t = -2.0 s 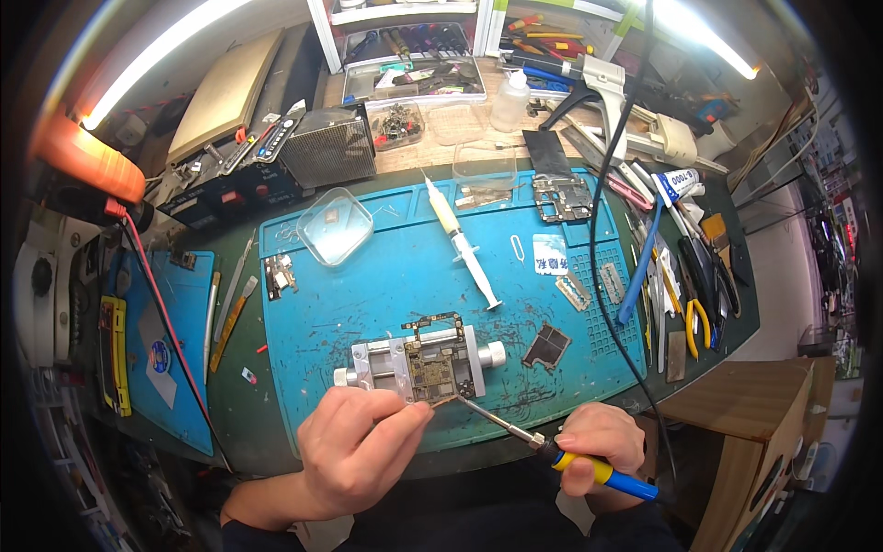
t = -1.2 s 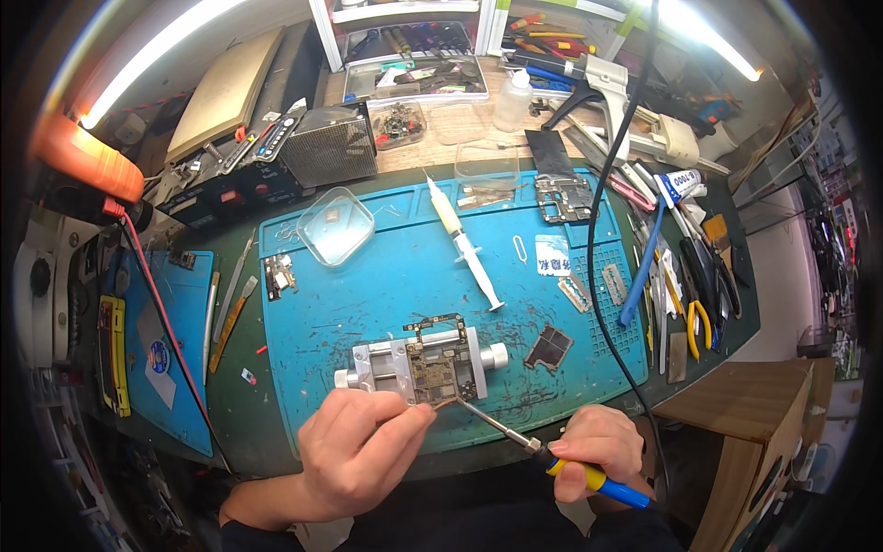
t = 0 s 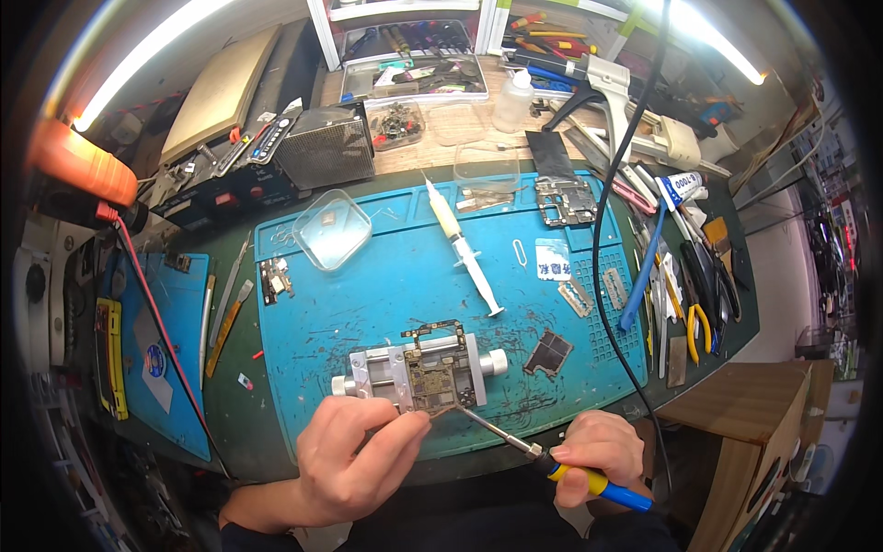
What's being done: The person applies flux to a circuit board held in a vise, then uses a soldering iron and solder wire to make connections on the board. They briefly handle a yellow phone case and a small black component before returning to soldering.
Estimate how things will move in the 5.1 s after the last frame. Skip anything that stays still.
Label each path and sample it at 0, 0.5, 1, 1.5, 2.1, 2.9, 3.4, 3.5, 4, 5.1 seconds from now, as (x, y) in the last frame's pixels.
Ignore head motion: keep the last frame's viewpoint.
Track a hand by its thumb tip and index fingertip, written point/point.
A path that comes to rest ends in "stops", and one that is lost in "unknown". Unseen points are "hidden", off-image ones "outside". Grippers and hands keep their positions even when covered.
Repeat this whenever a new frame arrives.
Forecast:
left hand: (406, 426)/(417, 420) (404, 426)/(414, 419) (401, 424)/(411, 417) (405, 424)/(415, 418) (400, 424)/(410, 418) (398, 423)/(404, 417) (402, 424)/(409, 419) (401, 424)/(405, 418) (396, 425)/(398, 421) (402, 424)/(407, 422)

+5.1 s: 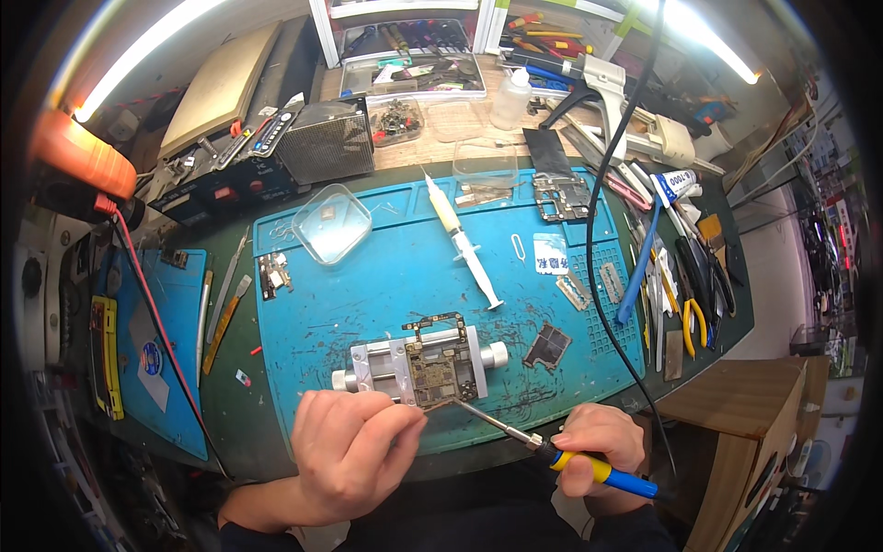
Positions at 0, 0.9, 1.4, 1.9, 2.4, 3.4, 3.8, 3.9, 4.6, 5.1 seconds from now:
blue and yellow soldering iron: (559, 458) (553, 459) (546, 459) (545, 459) (555, 455) (539, 460) (581, 433) (594, 411) (533, 380) (567, 410)
copper solder wick with spool: (426, 410) (420, 412) (410, 413) (412, 414) (424, 414) (405, 416) (375, 468) (332, 441) (308, 374) (310, 337)
metal vise with circuit board: (418, 368) (418, 368) (418, 368) (418, 368) (418, 368) (418, 368) (418, 368) (418, 368) (400, 370) (411, 371)
left hand: (403, 419)/(408, 416) (399, 419)/(402, 416) (393, 422)/(392, 418) (392, 422)/(394, 418) (404, 420)/(405, 415) (387, 424)/(386, 423) (389, 444)/(376, 435) (374, 439)/(323, 395) (339, 364)/(302, 297) (343, 335)/(328, 298)
right hand: (556, 459)/(557, 439) (551, 461)/(553, 441) (544, 459)/(545, 441) (544, 461)/(544, 441) (554, 457)/(555, 437) (536, 462)/(536, 442) (607, 449)/(596, 412) (606, 438)/(605, 392) (503, 397)/(502, 361) (531, 455)/(554, 399)

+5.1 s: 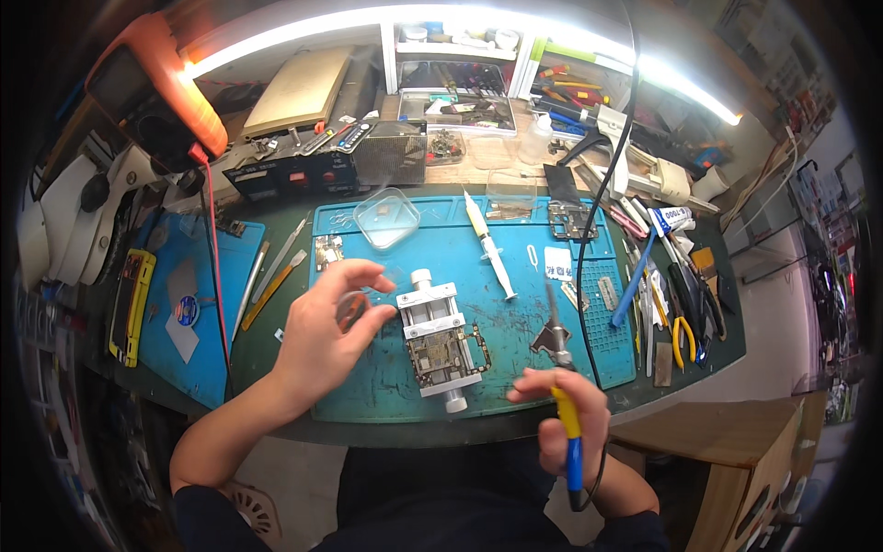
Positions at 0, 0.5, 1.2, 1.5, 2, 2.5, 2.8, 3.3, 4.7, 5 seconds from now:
blue and yellow soldering iron: (564, 384) (595, 386) (557, 398) (559, 402) (548, 402) (542, 402) stops
copper solder wick with spool: (353, 306) (408, 346) (422, 350) stops
left hand: (382, 309)/(375, 276) (403, 354)/(400, 341) (414, 360)/(410, 350) (414, 365)/(410, 353) (415, 366)/(412, 354) (416, 364)/(413, 353) stops
right hand: (532, 426)/(554, 372) (587, 437)/(606, 365) (549, 422)/(559, 381) (563, 411)/(560, 389) (552, 404)/(550, 388) (544, 404)/(542, 388) (539, 405)/(538, 391) (540, 403)/(540, 390) (535, 407)/(538, 391) (532, 405)/(536, 387)

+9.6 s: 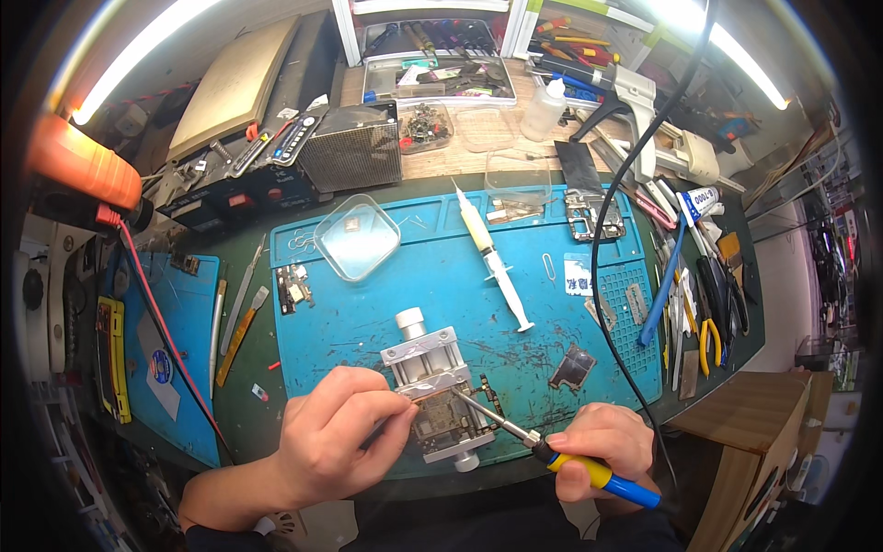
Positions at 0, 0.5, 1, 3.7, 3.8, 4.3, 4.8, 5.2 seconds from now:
blue and yellow soldering iron: (555, 460) (555, 455) (551, 456) (562, 461) (582, 451) (586, 467) (579, 472) (598, 464)
copper solder wick with spool: (415, 402) (411, 403) (405, 404) (350, 431) (352, 422) (391, 431) (392, 430) (393, 421)
left hand: (398, 409)/(398, 403) (394, 411)/(394, 404) (391, 412)/(387, 406) (354, 427)/(344, 425) (360, 423)/(350, 419) (393, 431)/(386, 426) (393, 434)/(384, 434) (400, 422)/(391, 418)
right hand: (549, 463)/(552, 438) (548, 460)/(551, 436) (545, 459)/(549, 436) (561, 478)/(558, 442) (594, 469)/(587, 429) (598, 481)/(590, 448) (584, 480)/(583, 452) (604, 482)/(600, 441)

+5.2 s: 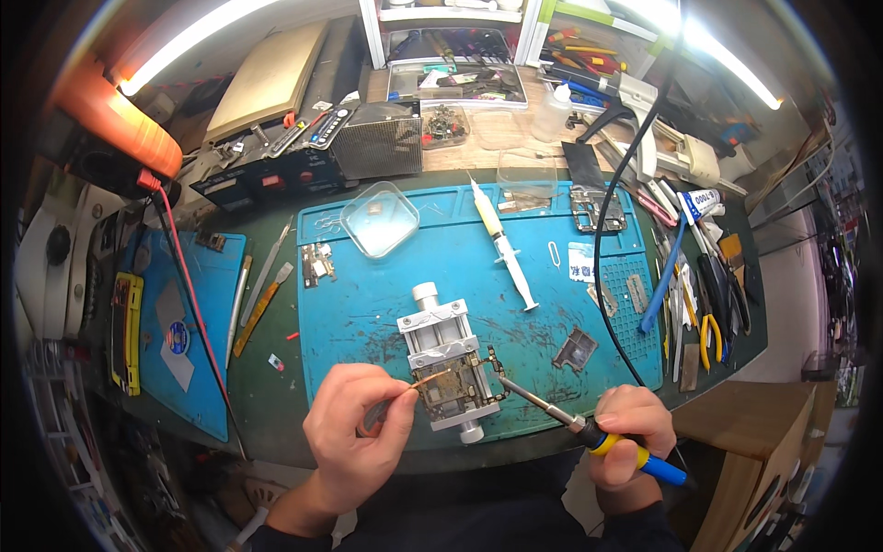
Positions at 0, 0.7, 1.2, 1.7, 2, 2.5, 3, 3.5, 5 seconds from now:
blue and yellow soldering iron: (597, 439) (566, 433) (552, 430) (545, 430) (543, 430) (546, 428) (546, 430) (549, 437) (554, 455)
copper solder wick with spool: (404, 392) (399, 392) (399, 393) (400, 395) (401, 394) (403, 401) (406, 408) (410, 416) (414, 432)
left hand: (410, 393)/(402, 388) (403, 395)/(392, 389) (403, 398)/(392, 391) (405, 398)/(393, 391) (405, 398)/(393, 391) (407, 402)/(398, 396) (412, 409)/(403, 401) (415, 415)/(406, 408) (418, 429)/(412, 424)
right hand: (604, 455)/(599, 418) (569, 441)/(568, 415) (554, 439)/(553, 412) (543, 436)/(543, 411) (539, 434)/(541, 411) (542, 428)/(543, 407) (544, 428)/(545, 410) (546, 436)/(548, 417) (553, 452)/(551, 436)

